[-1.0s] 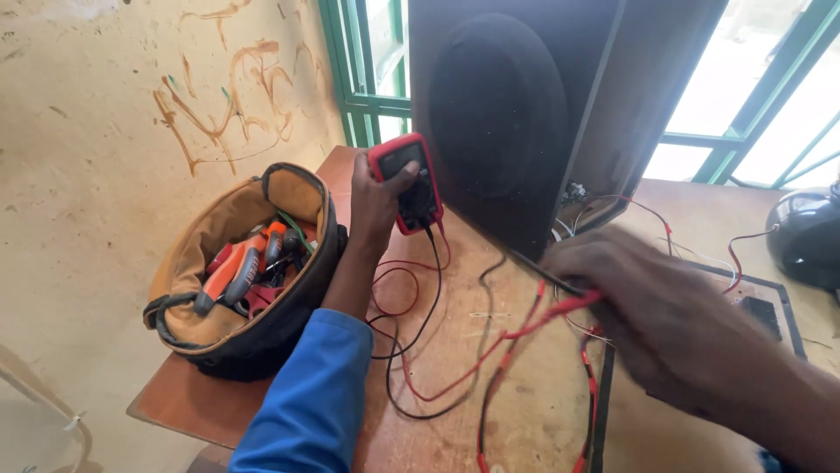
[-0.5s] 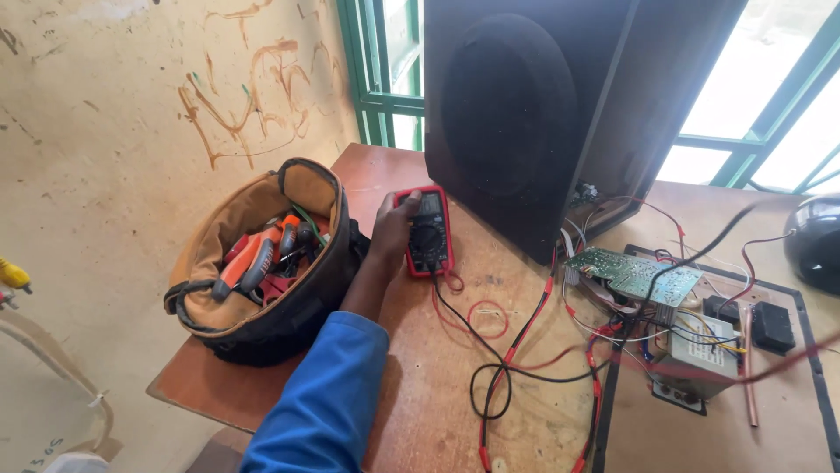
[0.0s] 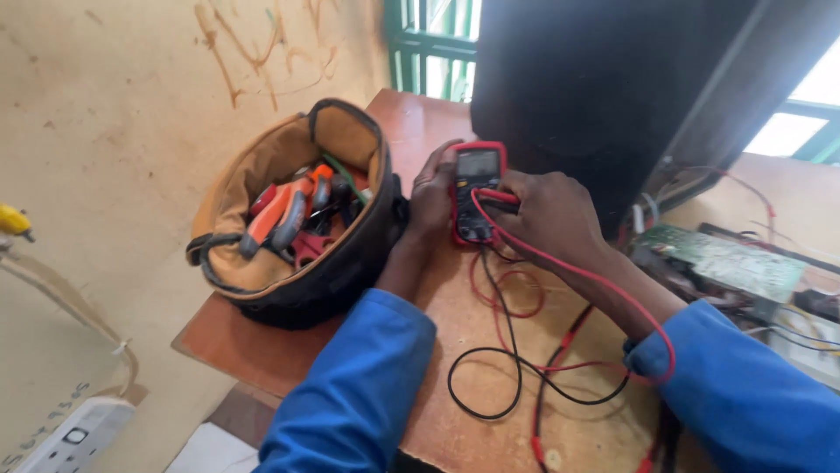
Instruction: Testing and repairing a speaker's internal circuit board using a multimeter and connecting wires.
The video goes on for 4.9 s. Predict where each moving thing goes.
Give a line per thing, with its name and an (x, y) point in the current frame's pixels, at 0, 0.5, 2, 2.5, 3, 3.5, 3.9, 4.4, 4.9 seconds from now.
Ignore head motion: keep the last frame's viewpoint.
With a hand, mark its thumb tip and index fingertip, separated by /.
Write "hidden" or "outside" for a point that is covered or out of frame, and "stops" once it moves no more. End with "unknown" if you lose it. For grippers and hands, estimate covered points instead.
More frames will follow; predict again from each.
red digital multimeter: (478, 193) (488, 195) (514, 206) stops
red test probe: (497, 197) (484, 207) (735, 397) (661, 164) (794, 332) (728, 284) (731, 258) (761, 322) (630, 100)
black test probe: (532, 210) (493, 200) hidden outside outside outside outside outside outside
green circuit board: (726, 261) (726, 261) (726, 261) (726, 261) (726, 261) (728, 269) (825, 260) (773, 289) (772, 288)
large black speaker cabinet: (623, 99) (623, 99) (623, 99) (623, 99) (623, 99) (623, 99) (623, 99) (623, 99) (648, 71)
left hand: (455, 151)/(459, 139) (472, 151)/(477, 140) (777, 396)/(764, 372) (749, 171)/(685, 193) (826, 353)/outside (753, 293)/(768, 271) (755, 277)/(764, 245) (783, 334)/(785, 310) (670, 143)/(649, 68)
right hand: (489, 216)/(508, 203) (491, 216)/(489, 196) outside/(793, 392) outside outside/(820, 330) (777, 273)/(805, 290) outside (820, 315)/outside (819, 318)/outside

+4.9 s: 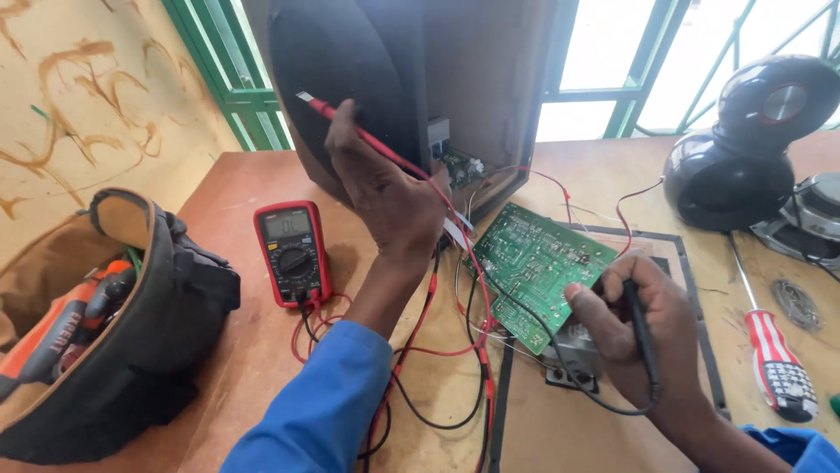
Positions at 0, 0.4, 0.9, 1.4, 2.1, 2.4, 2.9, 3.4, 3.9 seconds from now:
red test probe: (364, 135) (356, 187) (342, 252) (561, 357) (565, 376) (581, 382) (550, 360) (567, 373) (574, 373)
black test probe: (640, 328) (636, 331) (706, 335) (718, 335) (765, 299) (757, 321) (746, 329) (742, 345) (710, 340)
green circuit board: (539, 272) (543, 287) (569, 335) (565, 310) (590, 284) (590, 292) (582, 289) (578, 284) (575, 276)
large black speaker cabinet: (407, 99) (404, 92) (417, 145) (412, 200) stops
left hand: (426, 162)/(353, 107) (430, 207)/(356, 163) (428, 255)/(336, 222) (584, 366)/(591, 347) (589, 383)/(610, 344) (609, 368)/(625, 337) (569, 357)/(596, 328) (596, 377)/(614, 344) (601, 387)/(617, 347)
right hand: (573, 290)/(615, 310) (575, 297)/(614, 312) (621, 321)/(665, 334) (616, 296)/(659, 324) (665, 276)/(697, 289) (656, 292)/(697, 311) (655, 286)/(710, 324) (673, 346)/(683, 319) (653, 351)/(638, 330)

